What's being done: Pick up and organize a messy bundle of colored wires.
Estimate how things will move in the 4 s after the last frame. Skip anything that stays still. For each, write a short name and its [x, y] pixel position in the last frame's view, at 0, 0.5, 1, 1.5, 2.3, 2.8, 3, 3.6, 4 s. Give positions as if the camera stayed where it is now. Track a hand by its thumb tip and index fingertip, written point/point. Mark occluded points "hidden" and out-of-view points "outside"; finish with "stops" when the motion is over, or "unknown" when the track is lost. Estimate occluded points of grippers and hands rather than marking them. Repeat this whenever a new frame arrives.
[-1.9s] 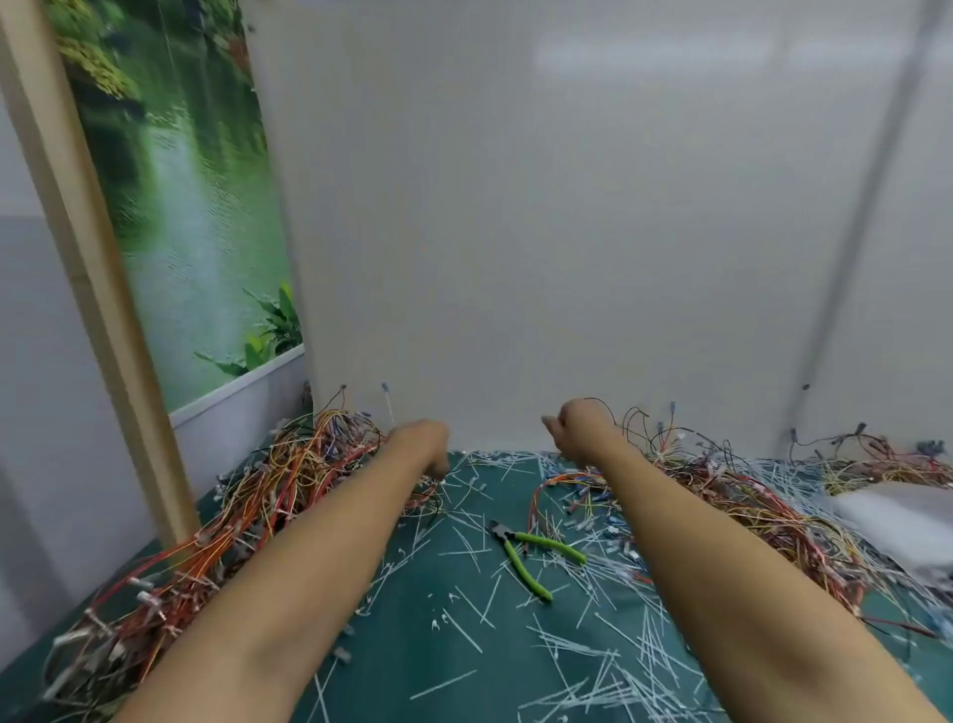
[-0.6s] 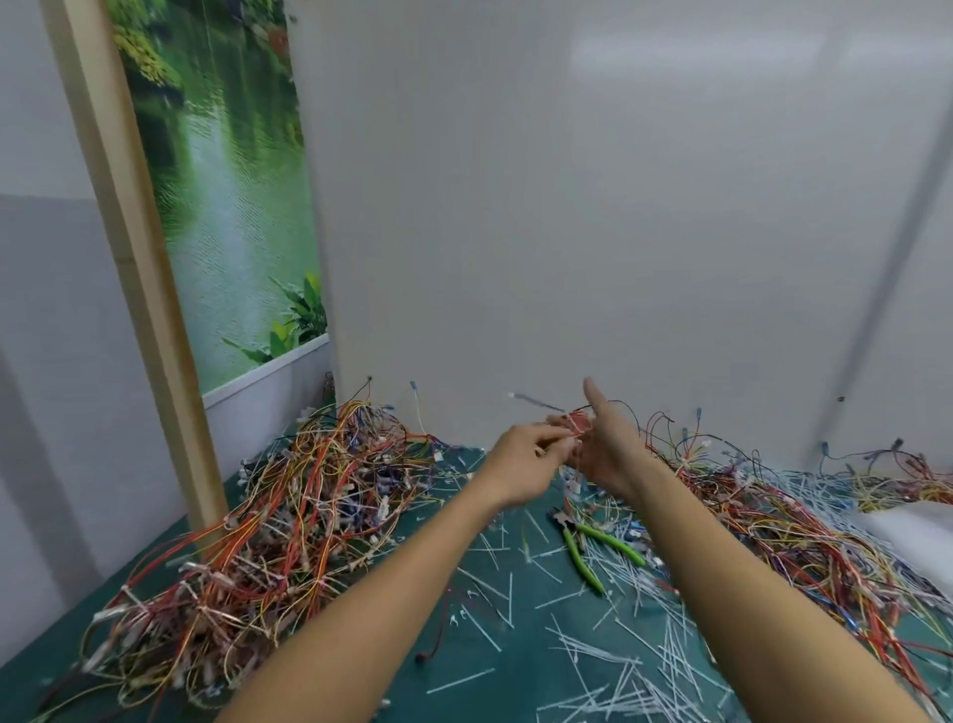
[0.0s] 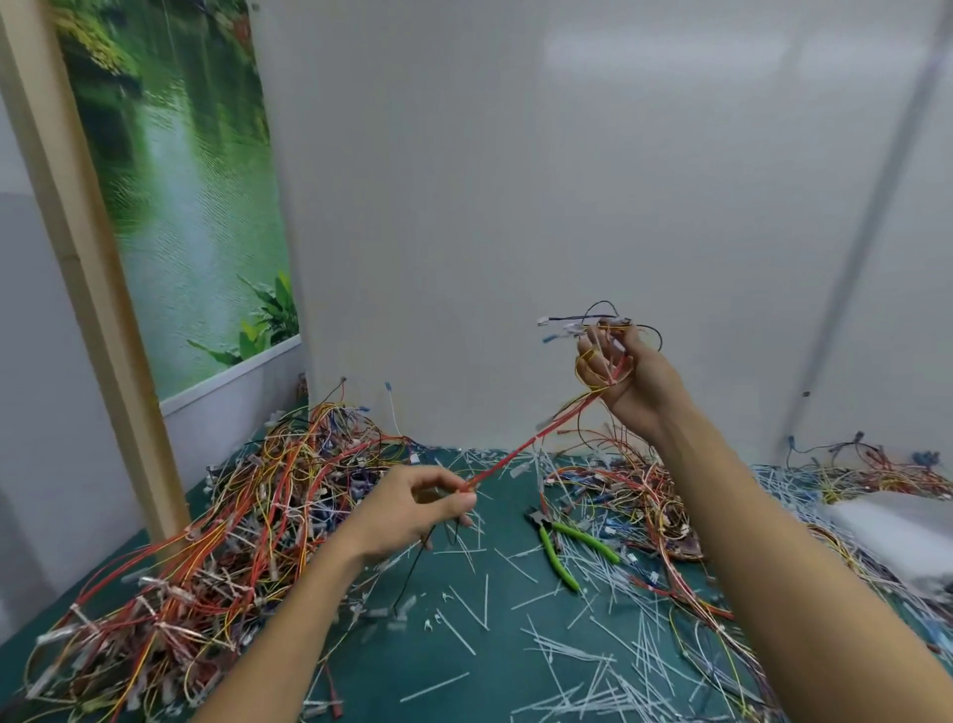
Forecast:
bundle of red, yellow and black wires: [529, 441] [543, 413] [561, 442] [535, 370] [526, 398] [514, 435] [519, 423] [517, 401] [511, 437]
left hand: [473, 498]/[473, 494] [451, 413]/[467, 408] [505, 368]/[521, 356] [452, 350]/[448, 385] [437, 416]/[416, 413] [457, 427]/[460, 414] [464, 431]/[469, 418] [457, 413]/[446, 399] [438, 403]/[424, 387]
right hand: [629, 327]/[588, 332] [636, 335]/[620, 333] [596, 388]/[588, 379] [629, 379]/[625, 377] [609, 418]/[611, 400] [591, 472]/[582, 432] [584, 455]/[570, 423] [585, 437]/[590, 399] [597, 421]/[585, 440]

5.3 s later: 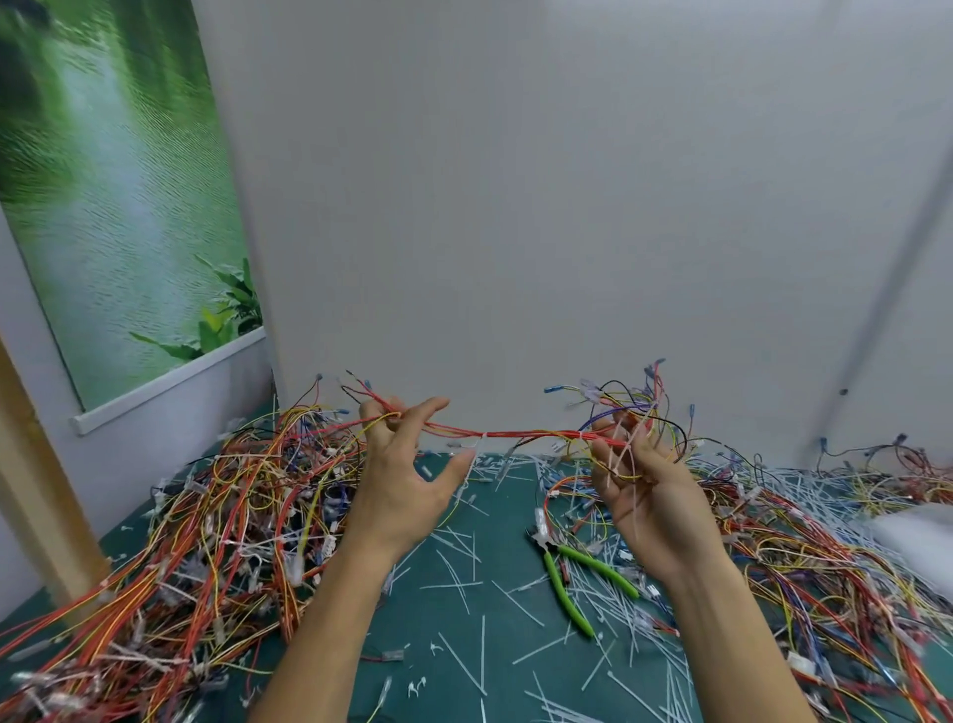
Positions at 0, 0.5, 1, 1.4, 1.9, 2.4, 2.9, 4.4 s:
bundle of red, yellow and black wires: [514, 434] [531, 444] [537, 451] [540, 472] [528, 437] [464, 387] [456, 380] [438, 389]
left hand: [473, 453]/[452, 402] [492, 455]/[484, 439] [527, 474]/[529, 446] [534, 502]/[535, 489] [520, 448]/[522, 461] [426, 401]/[452, 416] [391, 390]/[424, 400] [404, 403]/[410, 392]
right hand: [626, 430]/[610, 424] [627, 418]/[609, 422] [581, 424]/[552, 428] [582, 431]/[548, 435] [585, 437]/[547, 439] [586, 447]/[570, 450] [651, 420]/[625, 420] [586, 442]/[544, 461]

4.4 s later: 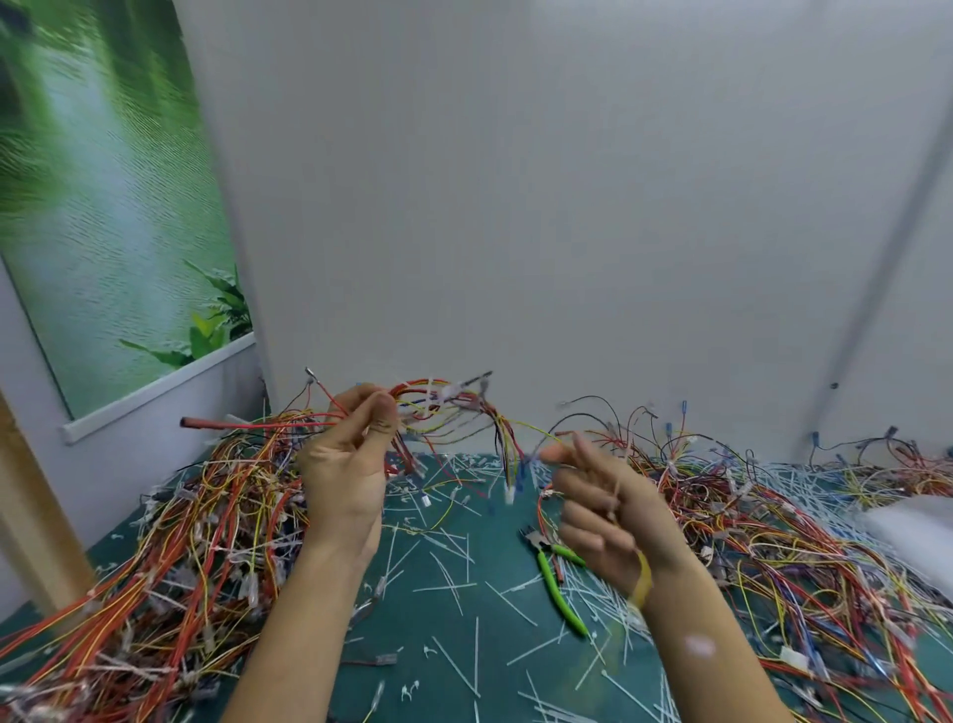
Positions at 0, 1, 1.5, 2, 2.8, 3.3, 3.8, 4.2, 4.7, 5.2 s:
bundle of red, yellow and black wires: [424, 391] hidden hidden [516, 449] [473, 503] [413, 626] [410, 630] [418, 643] [421, 649] [419, 650]

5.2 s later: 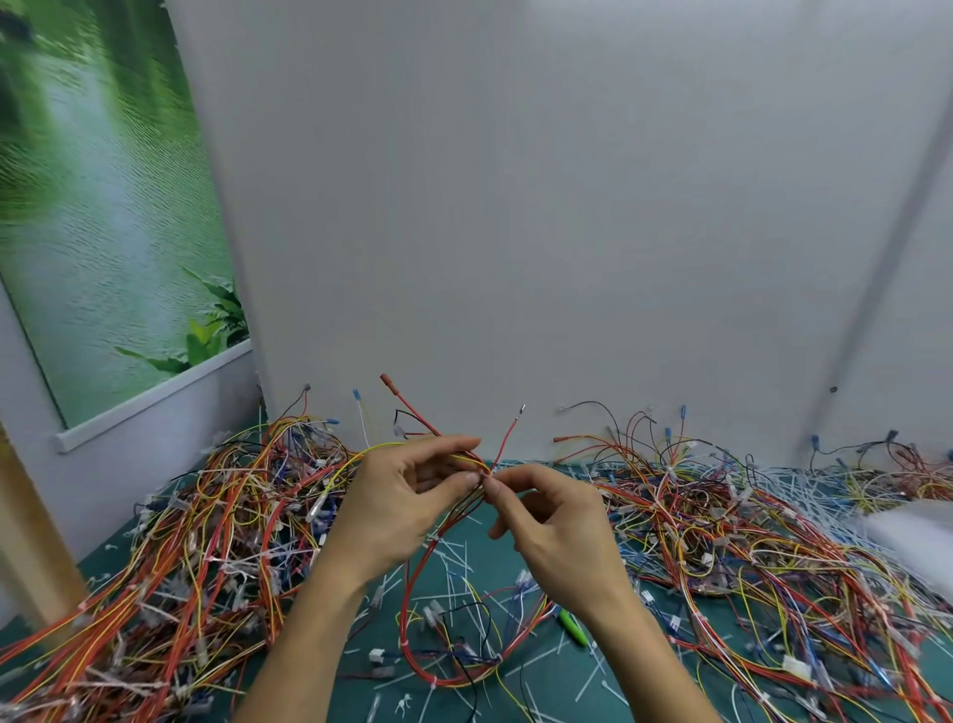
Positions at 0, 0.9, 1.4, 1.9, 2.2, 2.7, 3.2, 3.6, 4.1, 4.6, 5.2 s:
bundle of red, yellow and black wires: [415, 663] [410, 666] [415, 665] [419, 666] [426, 660] [436, 655] [554, 612] [527, 620] [517, 623] [509, 618] [504, 620]
left hand: [473, 479]/[477, 435] [490, 481]/[487, 446] [480, 468]/[488, 431] [499, 467]/[500, 429] [500, 464]/[493, 448] [479, 449]/[446, 436] [469, 447]/[481, 451] [512, 456]/[524, 441] [519, 449]/[527, 455] [483, 426]/[497, 456] [513, 455]/[512, 450]
right hand: [488, 485]/[483, 492] [488, 497]/[490, 504] [486, 486]/[494, 476] [507, 475]/[507, 478] [519, 469]/[519, 478] [527, 467]/[527, 484] [586, 432]/[577, 415] [541, 463]/[541, 445] [522, 483]/[535, 477] [543, 452]/[540, 456] [558, 445]/[549, 456]

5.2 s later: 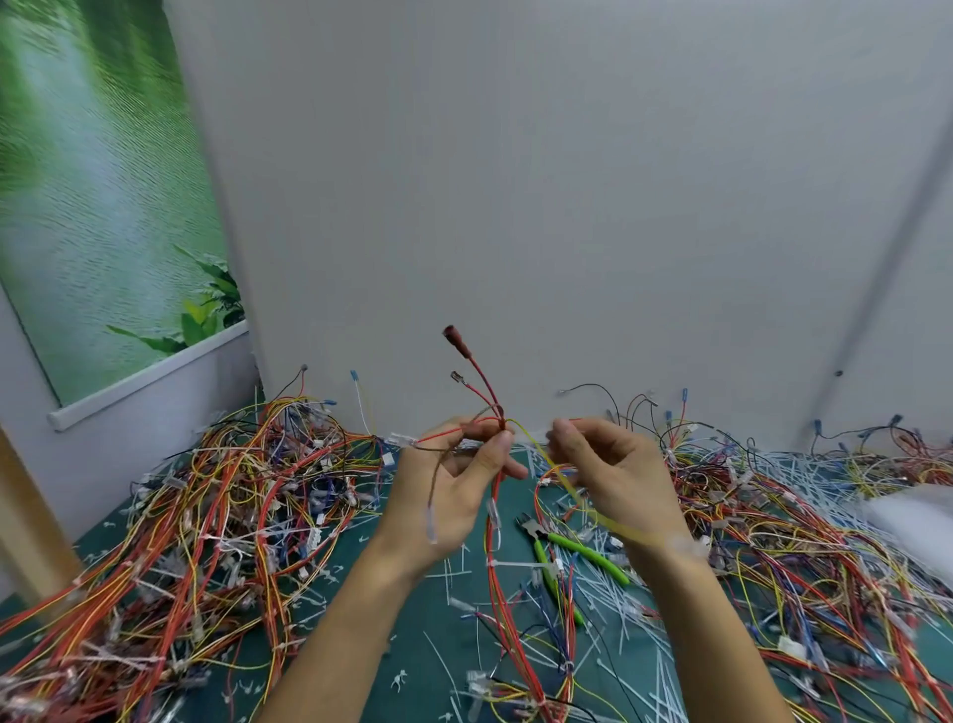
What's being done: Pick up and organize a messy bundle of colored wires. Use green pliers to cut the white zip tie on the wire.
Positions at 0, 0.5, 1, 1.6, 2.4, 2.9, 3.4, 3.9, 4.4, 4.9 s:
bundle of red, yellow and black wires: [499, 599] [468, 599] [456, 595] [439, 589] [454, 591] [477, 594] [480, 599] [523, 589] [502, 588] [468, 567]
green-handled pliers: [563, 561] [546, 553] [552, 588] [550, 527] [535, 489] [555, 477] [551, 480] [577, 468] [576, 471] [602, 476]
left hand: [510, 435]/[509, 430] [489, 429]/[491, 441] [490, 440]/[489, 450] [478, 434]/[498, 437] [490, 429]/[489, 463] [491, 442]/[499, 460] [504, 463]/[498, 453] [514, 456]/[511, 458] [514, 464]/[527, 442] [479, 432]/[484, 414]
right hand: [557, 426]/[547, 437] [531, 560]/[562, 530] [538, 599]/[578, 562] [535, 513]/[551, 518] [490, 468]/[498, 461] [517, 448]/[531, 448] [514, 451]/[528, 447] [535, 446]/[554, 438] [537, 437]/[549, 427] [586, 432]/[596, 431]

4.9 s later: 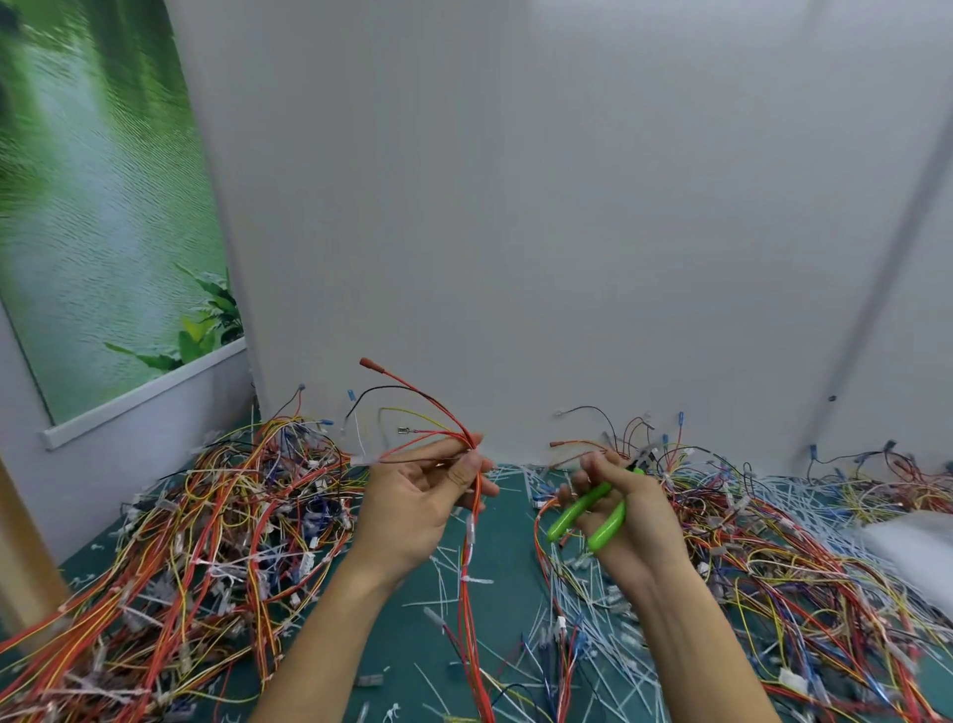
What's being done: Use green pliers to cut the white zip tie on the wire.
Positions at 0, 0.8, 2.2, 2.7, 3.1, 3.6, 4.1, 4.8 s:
bundle of red, yellow and black wires: [465, 596] [439, 603] [417, 616] [418, 616] [420, 607] [421, 614] [421, 605] [416, 617]
green-handled pliers: [600, 502] [617, 494] [482, 487] [481, 487] [481, 484] [482, 484] [488, 477] [481, 481]
left hand: [476, 457]/[482, 439] [442, 433]/[449, 436] [422, 427]/[423, 409] [424, 428]/[422, 410] [429, 426]/[422, 402] [439, 433]/[439, 415] [442, 429]/[444, 415] [442, 429]/[442, 431]
right hand: [583, 457]/[593, 456] [634, 462]/[598, 457] [461, 543]/[470, 440] [461, 536]/[470, 445] [468, 521]/[450, 478] [467, 524]/[453, 458] [482, 515]/[462, 505] [460, 516]/[440, 482]

